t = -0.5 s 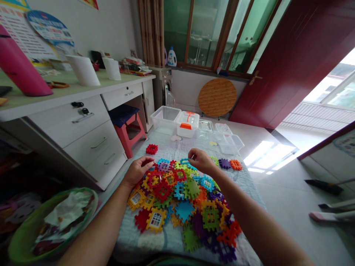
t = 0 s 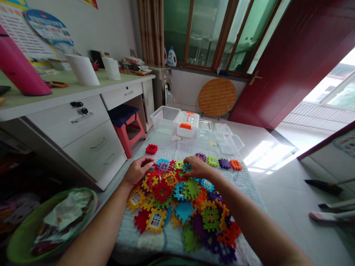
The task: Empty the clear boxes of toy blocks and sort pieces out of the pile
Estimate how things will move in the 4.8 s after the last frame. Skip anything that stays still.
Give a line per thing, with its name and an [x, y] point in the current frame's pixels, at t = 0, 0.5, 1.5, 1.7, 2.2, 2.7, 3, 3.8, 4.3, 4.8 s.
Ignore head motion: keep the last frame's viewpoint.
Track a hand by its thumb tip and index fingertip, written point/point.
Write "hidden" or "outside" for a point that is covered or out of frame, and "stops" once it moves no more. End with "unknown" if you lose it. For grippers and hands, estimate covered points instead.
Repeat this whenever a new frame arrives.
light blue square toy block: [187, 168] [192, 163] [189, 163] [189, 163] [189, 162] [186, 155] stops
right hand: [187, 175]/[184, 165] [193, 168]/[190, 158] [190, 170]/[186, 159] [189, 171]/[185, 159] [190, 169]/[186, 157] [186, 160]/[183, 148] [187, 161]/[184, 150] [202, 160]/[198, 148] [202, 162]/[197, 149] [200, 162]/[195, 148]

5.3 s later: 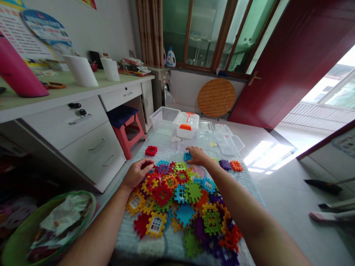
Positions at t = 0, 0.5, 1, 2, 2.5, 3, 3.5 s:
left hand: [153, 165]/[154, 163] [154, 165]/[154, 163] [153, 165]/[153, 163] [200, 259]/[213, 222] [199, 247]/[209, 212] [156, 192]/[157, 177] [143, 173]/[144, 169]
right hand: [189, 162]/[185, 150] [206, 163]/[204, 154] [217, 222]/[212, 189] [217, 225]/[221, 202] [226, 207]/[227, 194] [218, 219]/[215, 203] [197, 196]/[191, 179]

